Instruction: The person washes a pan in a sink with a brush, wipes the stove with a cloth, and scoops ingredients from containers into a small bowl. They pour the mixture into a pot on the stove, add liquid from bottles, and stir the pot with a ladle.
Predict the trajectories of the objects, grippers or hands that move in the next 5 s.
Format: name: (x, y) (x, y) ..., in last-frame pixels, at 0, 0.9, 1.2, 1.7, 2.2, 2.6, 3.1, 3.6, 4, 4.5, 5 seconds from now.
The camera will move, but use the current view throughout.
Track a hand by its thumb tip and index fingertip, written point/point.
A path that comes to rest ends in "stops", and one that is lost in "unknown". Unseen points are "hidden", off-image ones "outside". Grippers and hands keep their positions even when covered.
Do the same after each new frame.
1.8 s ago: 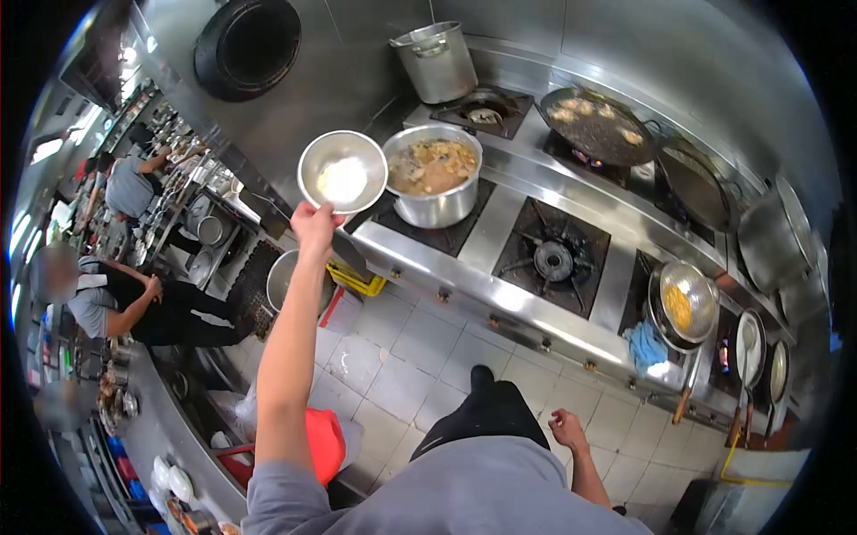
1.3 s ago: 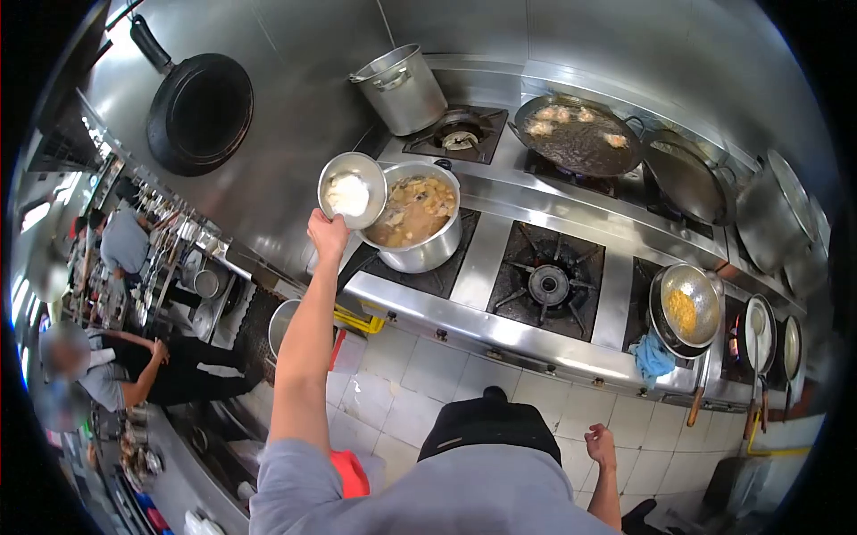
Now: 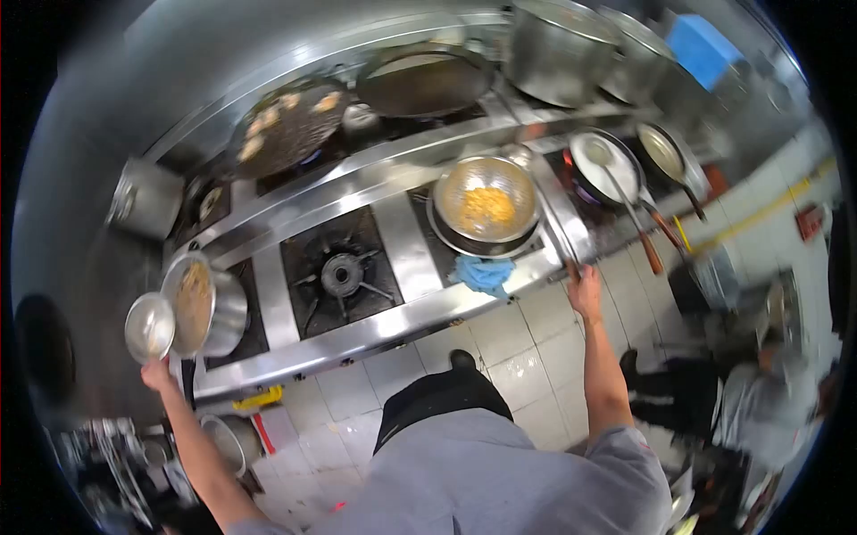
small steel bowl: (150, 328) (130, 338) (127, 346) (136, 357) (133, 360) (136, 355) (145, 336) (166, 317) (154, 318) (145, 319) (129, 322)
long steel ladle with wooden handle: (552, 218) (216, 329) (199, 338) (190, 355) (202, 376) (200, 375) (175, 367) (158, 372) (160, 360) (189, 355) (207, 349)
left hand: (153, 348)/(155, 352) (129, 357)/(132, 369) (129, 363)/(132, 374) (139, 372)/(141, 382) (137, 374)/(139, 384) (138, 370)/(140, 379) (144, 351)/(147, 360) (155, 335)/(155, 337) (148, 340)/(149, 341) (139, 336)/(135, 335) (132, 342)/(127, 337)
right hand: (576, 277)/(583, 265) (257, 364)/(257, 351) (219, 359)/(223, 349) (210, 371)/(216, 369) (228, 393)/(233, 386) (218, 383)/(227, 383) (190, 375)/(195, 379) (186, 395)/(195, 387) (189, 386)/(198, 374) (225, 383)/(225, 361) (258, 375)/(234, 343)

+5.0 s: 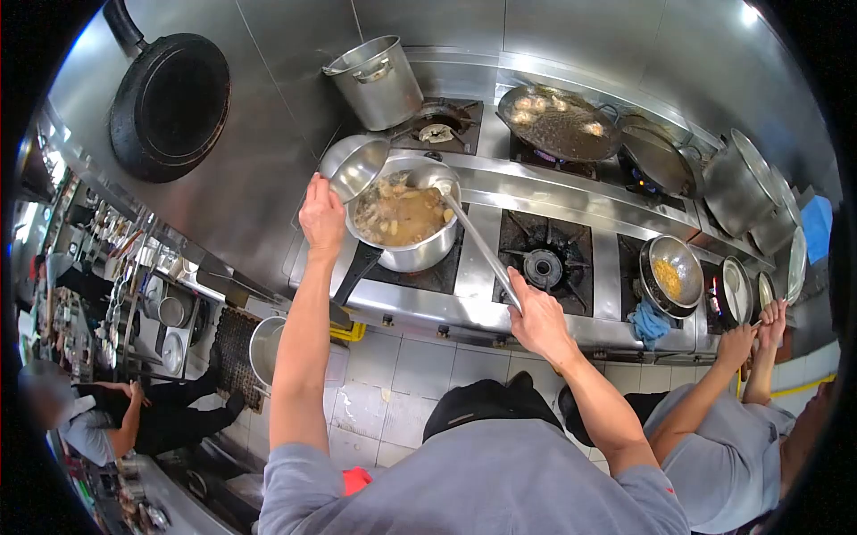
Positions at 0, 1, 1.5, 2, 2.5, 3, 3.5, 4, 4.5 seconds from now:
small steel bowl: (354, 166) (381, 204) (463, 335) (584, 519) (700, 532) (762, 501) hidden hidden hidden
long steel ladle with wooden handle: (487, 254) (610, 284) (610, 306) (613, 297) stops
left hand: (337, 188)/(335, 179) (358, 231)/(351, 241) (433, 337)/(428, 336) (580, 503)/(581, 500) (699, 522)/(701, 520) (758, 496)/(758, 491) unknown
right hand: (517, 308)/(515, 266) (601, 330)/(618, 308) (594, 384)/(611, 368) outside outside outside outside outside outside/(514, 521)

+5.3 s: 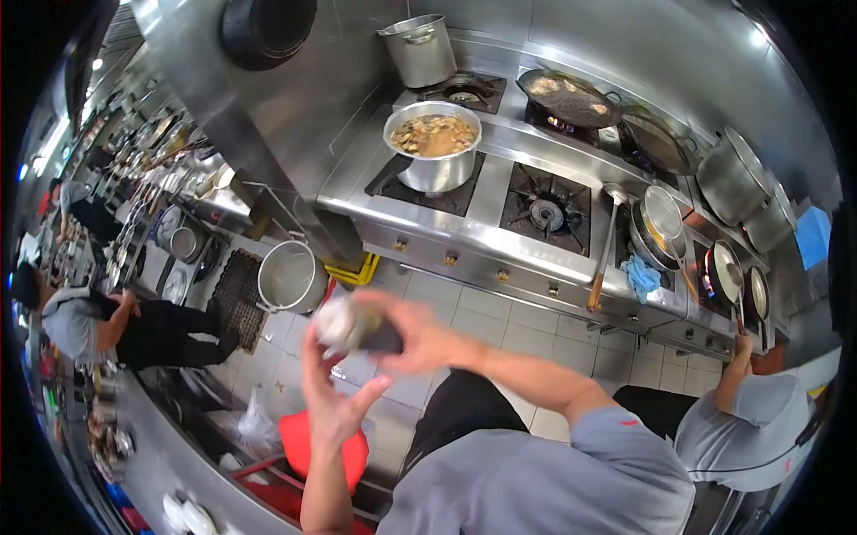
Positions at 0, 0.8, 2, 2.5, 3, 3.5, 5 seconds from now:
squeeze bottle of dark sauce: (359, 329) (442, 122) (472, 118) (488, 104) (456, 108) (466, 135) (584, 386)
left hand: (387, 373)/(328, 323) (368, 337)/(350, 327) (304, 356)/(294, 348) (313, 332)/(301, 326) (322, 310)/(314, 303) (301, 304)/(297, 295) (377, 330)/(381, 319)
right hand: (379, 353)/(364, 292) (461, 121)/(455, 116) (484, 122)/(479, 115) (490, 108)/(486, 104) (458, 108)/(458, 107) (469, 138)/(470, 130) (557, 389)/(614, 373)

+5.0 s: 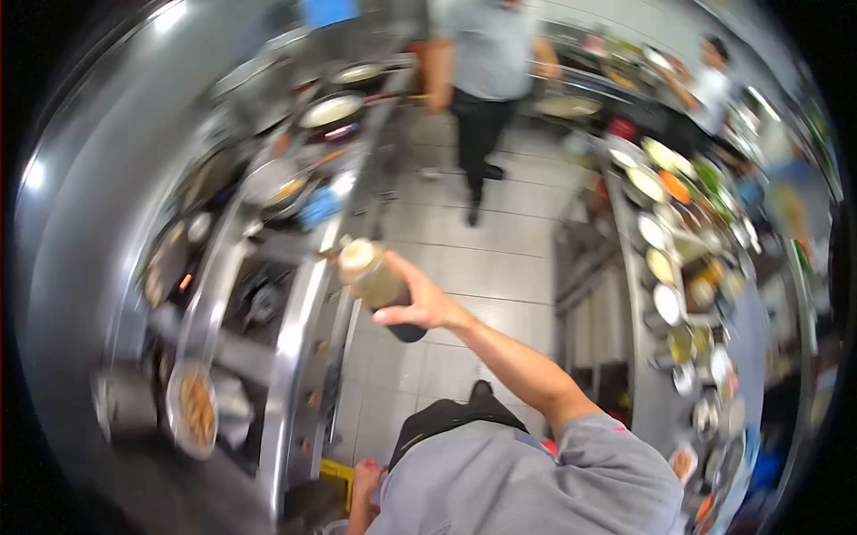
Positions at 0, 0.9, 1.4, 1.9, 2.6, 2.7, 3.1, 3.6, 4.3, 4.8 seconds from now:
squeeze bottle of dark sauce: (382, 288) (265, 389) (185, 394) (186, 394) (203, 416) (213, 420) (472, 380) (756, 266) (715, 224) (709, 233)
left hand: (385, 464)/(375, 460) (391, 476)/(389, 472) (401, 521)/(400, 519) (394, 527)/(396, 522) (376, 502)/(376, 500) (376, 494)/(378, 494) (420, 466)/(429, 458) (442, 422)/(436, 409) (421, 443)/(413, 442) (391, 368)/(385, 364)
right hand: (378, 319)/(368, 260) (292, 390)/(267, 365) (195, 400)/(187, 394) (193, 409)/(190, 398) (223, 428)/(212, 401) (234, 435)/(221, 405) (456, 402)/(461, 361) (741, 259)/(756, 254) (715, 215)/(719, 206) (710, 219)/(714, 212)

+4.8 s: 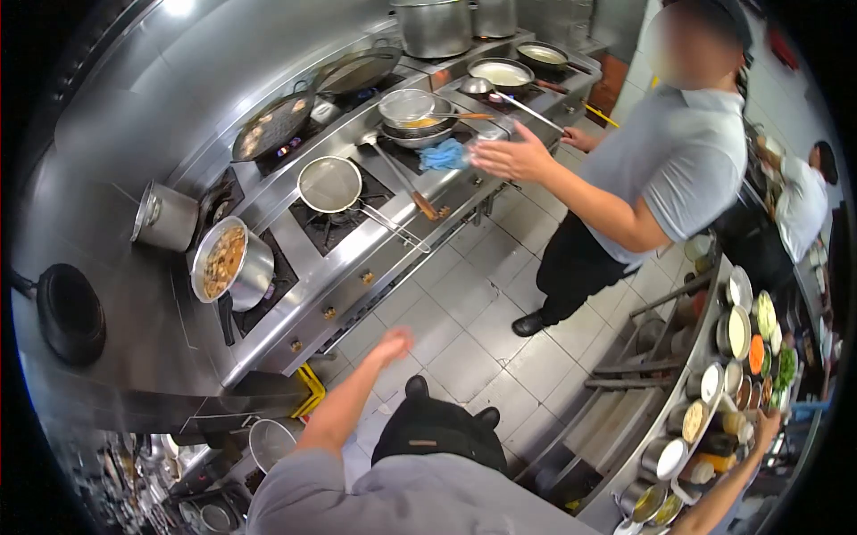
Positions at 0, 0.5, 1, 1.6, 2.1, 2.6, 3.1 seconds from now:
squeeze bottle of dark sauce: (750, 423) (728, 397) hidden hidden hidden hidden hidden
mesh strainer with wire handle: (329, 185) (330, 187) (345, 200) (439, 316) (398, 273) hidden hidden
left hand: (412, 337)/(410, 330) (413, 242)/(410, 237) (426, 324)/(426, 316) (424, 388)/(426, 392) (393, 343)/(396, 345) (342, 289)/(343, 289) (369, 326)/(365, 321)
right hand: (760, 410)/(767, 405) (579, 444)/(588, 433) (519, 448)/(527, 438) (474, 445)/(483, 442) (454, 445)/(461, 441) (460, 435)/(467, 435) (462, 437)/(473, 429)

